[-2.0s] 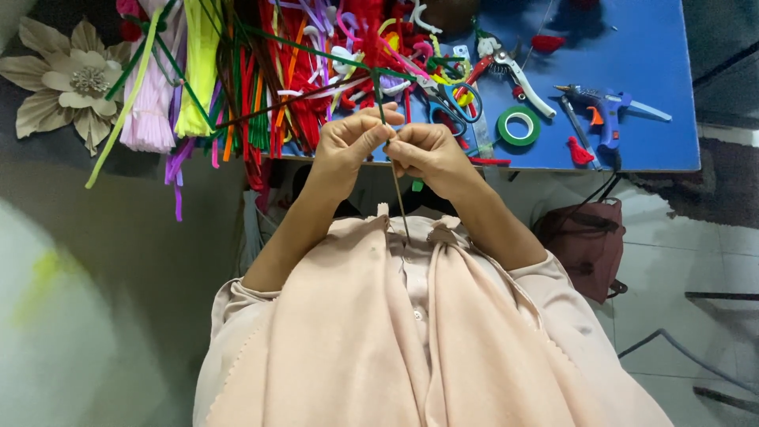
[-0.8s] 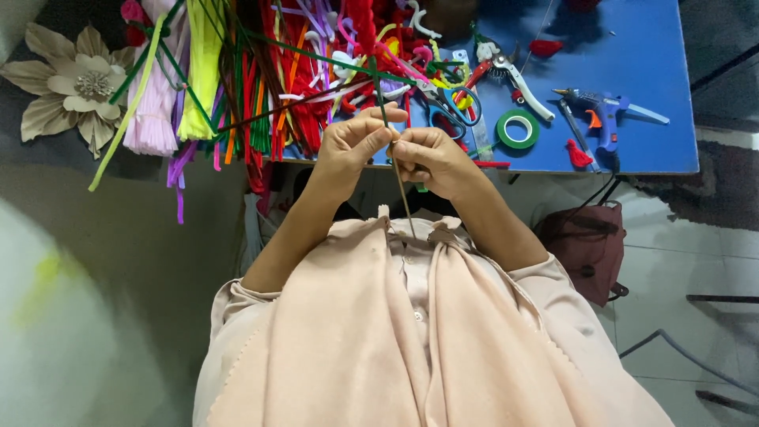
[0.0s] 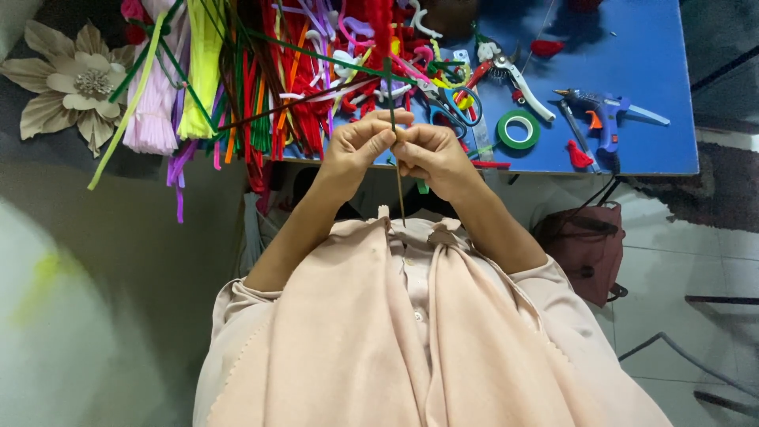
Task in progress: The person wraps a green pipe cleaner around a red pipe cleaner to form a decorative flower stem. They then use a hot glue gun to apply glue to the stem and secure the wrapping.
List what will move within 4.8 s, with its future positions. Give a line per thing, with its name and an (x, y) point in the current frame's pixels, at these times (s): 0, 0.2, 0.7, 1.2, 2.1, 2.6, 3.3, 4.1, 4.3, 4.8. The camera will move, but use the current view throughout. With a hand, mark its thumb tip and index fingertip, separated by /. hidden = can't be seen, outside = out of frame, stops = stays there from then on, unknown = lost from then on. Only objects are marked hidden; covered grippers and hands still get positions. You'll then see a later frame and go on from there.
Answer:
red pipe cleaner flower with green stem: (391, 101) (389, 96) (394, 98) (389, 99) (390, 97) (390, 95) (389, 92) (381, 93) (393, 90) (391, 84)
left hand: (392, 132)/(404, 136) (394, 136)/(397, 137) (389, 127)/(411, 128) (395, 132)/(401, 142) (402, 142)/(402, 143) (402, 143)/(407, 136) (401, 139)/(399, 143) (392, 130)/(400, 139) stops

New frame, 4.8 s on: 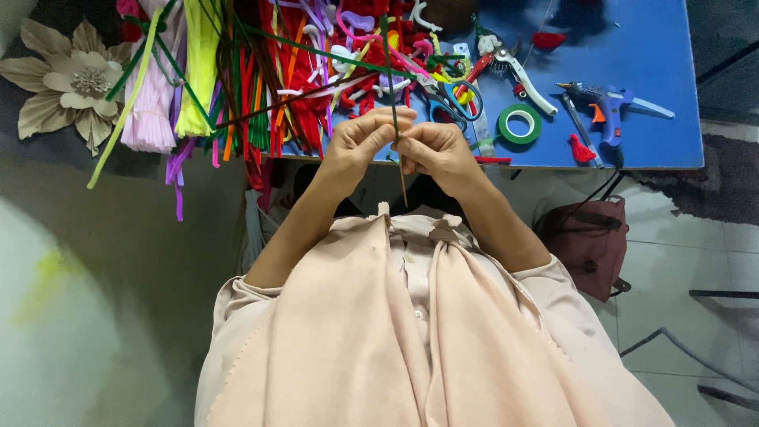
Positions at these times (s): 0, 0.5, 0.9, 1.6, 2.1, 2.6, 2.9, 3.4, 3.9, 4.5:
red pipe cleaner flower with green stem: (390, 81) (406, 69) (423, 66) (442, 78) (466, 92) (465, 90) (463, 98) (459, 90) (455, 88) (457, 101)
left hand: (396, 129)/(411, 128) (419, 117)/(427, 123) (431, 122)/(428, 121) (420, 137)/(423, 140) (424, 151)/(427, 156) (426, 152)/(431, 156) (429, 154)/(431, 162) (426, 151)/(431, 157) (429, 162)/(435, 171) (429, 165)/(436, 168)
right hand: (400, 142)/(395, 148) (416, 137)/(413, 141) (425, 130)/(423, 127) (493, 75)/(478, 86) (474, 57)/outside (473, 60)/(504, 32) (478, 62)/(489, 60) (469, 69)/(491, 44) (470, 70)/(483, 45) (486, 66)/(493, 53)

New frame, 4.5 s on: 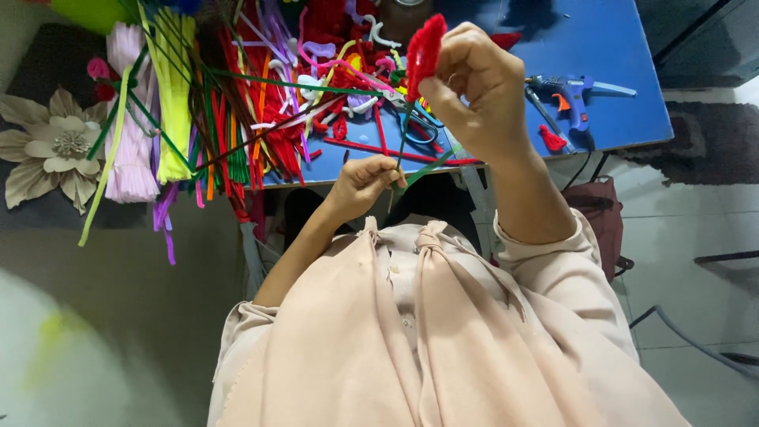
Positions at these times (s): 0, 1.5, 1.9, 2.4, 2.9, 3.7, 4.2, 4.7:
red pipe cleaner flower with green stem: (408, 113) (395, 96) (359, 84) (361, 93) (357, 94) (380, 79) (382, 79) (379, 73)
left hand: (397, 175)/(404, 177) (389, 161)/(395, 167) (374, 145)/(380, 146) (373, 151)/(378, 152) (384, 149)/(395, 134) (400, 124)/(398, 111) (392, 109)/(408, 105) (405, 117)/(409, 120)
right hand: (421, 78)/(425, 66) (411, 77)/(418, 46) (389, 135)/(368, 145) (386, 165)/(383, 165) (390, 159)/(386, 161) (397, 134)/(397, 145) (401, 135)/(406, 146) (400, 135)/(400, 139)

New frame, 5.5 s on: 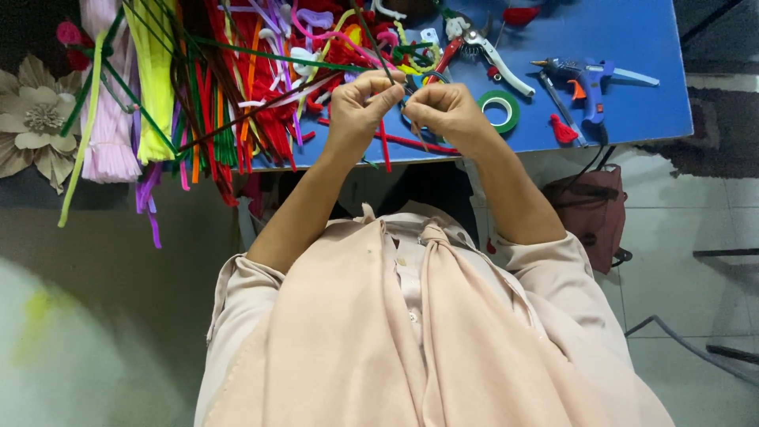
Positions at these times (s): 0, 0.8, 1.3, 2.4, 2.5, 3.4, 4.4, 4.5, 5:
red pipe cleaner flower with green stem: (372, 42) (364, 39) (362, 34) (370, 33) (364, 29) (368, 38) (348, 41) stops
right hand: (404, 107)/(407, 120) (405, 110)/(401, 117) (410, 105)/(405, 103) (408, 109)/(407, 107) (408, 110)/(407, 107) (413, 105)/(409, 113) (411, 109)/(406, 110) (410, 110)/(404, 111) (417, 97)/(409, 103)

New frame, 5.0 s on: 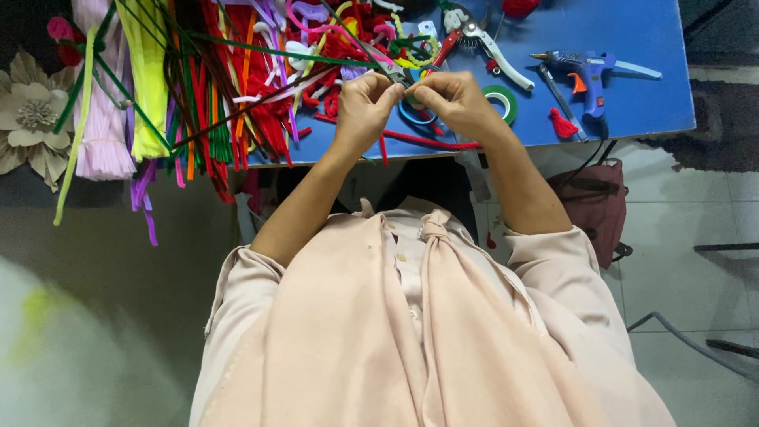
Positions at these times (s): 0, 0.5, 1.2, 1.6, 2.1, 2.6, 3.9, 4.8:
red pipe cleaner flower with green stem: (347, 31) (350, 22) (185, 78) (202, 72) (305, 60) (269, 92) (150, 134) (198, 140)
green floral tape roll: (496, 106) (489, 109) (526, 103) (512, 105) (500, 109) stops
left hand: (402, 85)/(398, 97) (398, 81)/(390, 93) (204, 127)/(187, 130) (278, 131)/(273, 131) (363, 144)/(360, 145) (339, 150)/(344, 151) (332, 134)/(336, 125) (363, 153)/(366, 145)
right hand: (415, 92)/(407, 98) (495, 110)/(507, 97) (537, 98)/(532, 81) (518, 96)/(509, 80) (383, 146)/(350, 138) (358, 165)/(355, 166) (359, 168)/(362, 149) (378, 155)/(378, 155)

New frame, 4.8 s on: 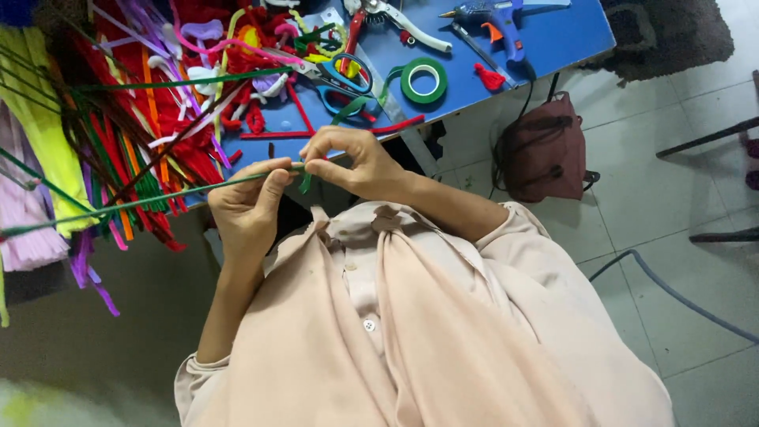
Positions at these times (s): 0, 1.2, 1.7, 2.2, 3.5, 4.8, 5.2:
red pipe cleaner flower with green stem: (101, 211) (130, 238) (159, 242) (149, 243) (164, 230) (169, 225) (175, 223)
blue hot glue gun: (498, 12) (406, 95) (338, 161) (326, 165) (328, 166) (324, 159) (322, 161)
left hand: (289, 170)/(289, 160) (248, 172)/(258, 162) (258, 175)/(261, 168) (254, 173)/(258, 165) (261, 170)/(268, 165) stops
right hand: (304, 167)/(305, 167) (396, 124)/(393, 119) (341, 188)/(361, 198) (322, 191)/(350, 199) (317, 195)/(345, 182) (314, 189)/(341, 182) (312, 190)/(339, 178)

